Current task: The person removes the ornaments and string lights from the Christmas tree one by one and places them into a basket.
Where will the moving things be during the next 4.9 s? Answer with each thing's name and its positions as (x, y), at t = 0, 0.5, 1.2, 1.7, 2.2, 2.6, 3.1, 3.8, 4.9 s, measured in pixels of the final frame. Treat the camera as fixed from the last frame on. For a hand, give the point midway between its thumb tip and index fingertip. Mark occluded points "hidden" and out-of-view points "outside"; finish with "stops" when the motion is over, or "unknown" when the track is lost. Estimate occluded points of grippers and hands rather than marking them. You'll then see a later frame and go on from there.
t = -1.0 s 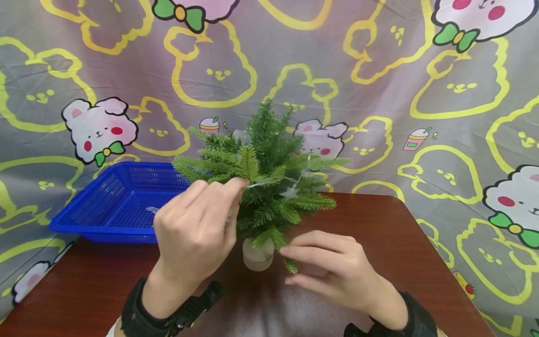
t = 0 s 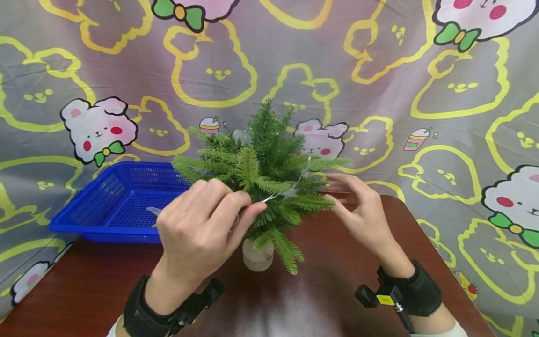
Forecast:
star string lights with clear battery box: (275, 195) (273, 194) (273, 189) (266, 181) (259, 193) (256, 187) (244, 181) (243, 196) (241, 192)
left hand: (253, 205) (250, 210) (251, 191) (238, 182) (245, 202) (229, 192) (221, 187) (235, 173) (237, 195)
right hand: (326, 188) (316, 186) (317, 189) (320, 192) (321, 195) (319, 200) (314, 207) (308, 212) (297, 218)

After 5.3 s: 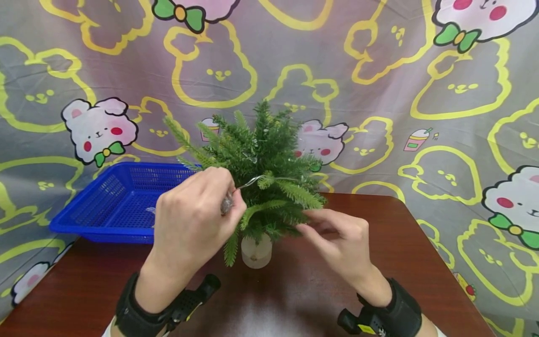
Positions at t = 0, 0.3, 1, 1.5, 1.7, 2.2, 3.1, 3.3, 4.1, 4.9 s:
star string lights with clear battery box: (244, 186) (244, 181) (253, 183) (256, 180) (255, 180) (240, 184) (251, 186) (254, 181) (261, 194) (268, 191)
left hand: (227, 193) (232, 187) (251, 184) (249, 184) (248, 184) (242, 181) (241, 179) (236, 171) (251, 200) (261, 197)
right hand: (301, 220) (325, 206) (319, 203) (318, 205) (319, 207) (318, 215) (309, 227) (307, 229) (295, 231) (286, 235)

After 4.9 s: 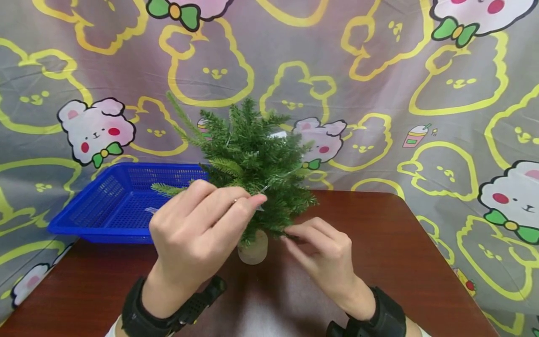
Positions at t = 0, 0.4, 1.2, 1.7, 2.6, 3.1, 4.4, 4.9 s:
star string lights with clear battery box: (264, 191) (270, 188) (272, 190) (270, 197) (259, 197) (262, 192) (252, 192) (258, 189)
left hand: (257, 196) (271, 198) (266, 186) (266, 190) (247, 213) (235, 206) (233, 199) (228, 192)
right hand: (284, 234) (282, 237) (317, 200) (304, 201) (309, 210) (304, 221) (296, 230) (295, 230)

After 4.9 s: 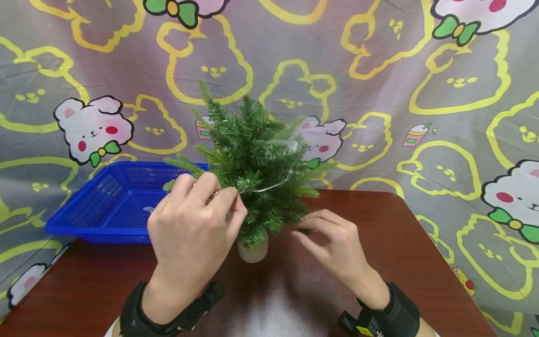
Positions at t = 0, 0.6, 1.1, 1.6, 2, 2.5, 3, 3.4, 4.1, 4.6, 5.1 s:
star string lights with clear battery box: (258, 189) (260, 187) (266, 188) (263, 183) (264, 177) (262, 178) (267, 174) (271, 166) (272, 166) (269, 170) (268, 174)
left hand: (227, 193) (241, 184) (248, 196) (242, 191) (244, 172) (255, 173) (253, 182) (259, 173) (265, 178) (271, 179) (271, 184)
right hand: (295, 230) (296, 235) (288, 240) (285, 243) (282, 245) (277, 248) (273, 251) (281, 250) (333, 198) (323, 210) (314, 223)

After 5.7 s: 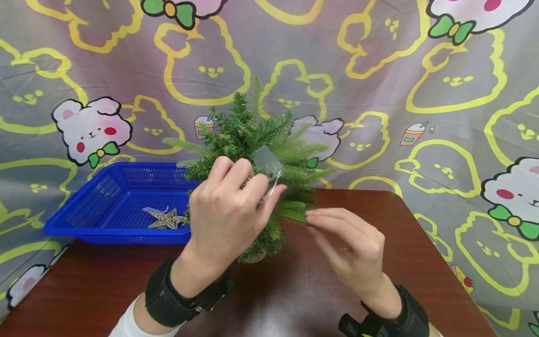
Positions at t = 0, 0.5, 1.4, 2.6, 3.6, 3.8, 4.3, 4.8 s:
small green artificial Christmas tree: (253, 168) (254, 168) (252, 171) (248, 176) (245, 176) (244, 177) (245, 176) hidden
star string lights with clear battery box: (266, 172) (263, 170) (230, 189) (141, 172) (160, 194) (161, 196) (166, 208) hidden
left hand: (270, 187) (258, 177) (203, 159) (110, 149) (153, 175) (156, 179) (166, 196) unknown

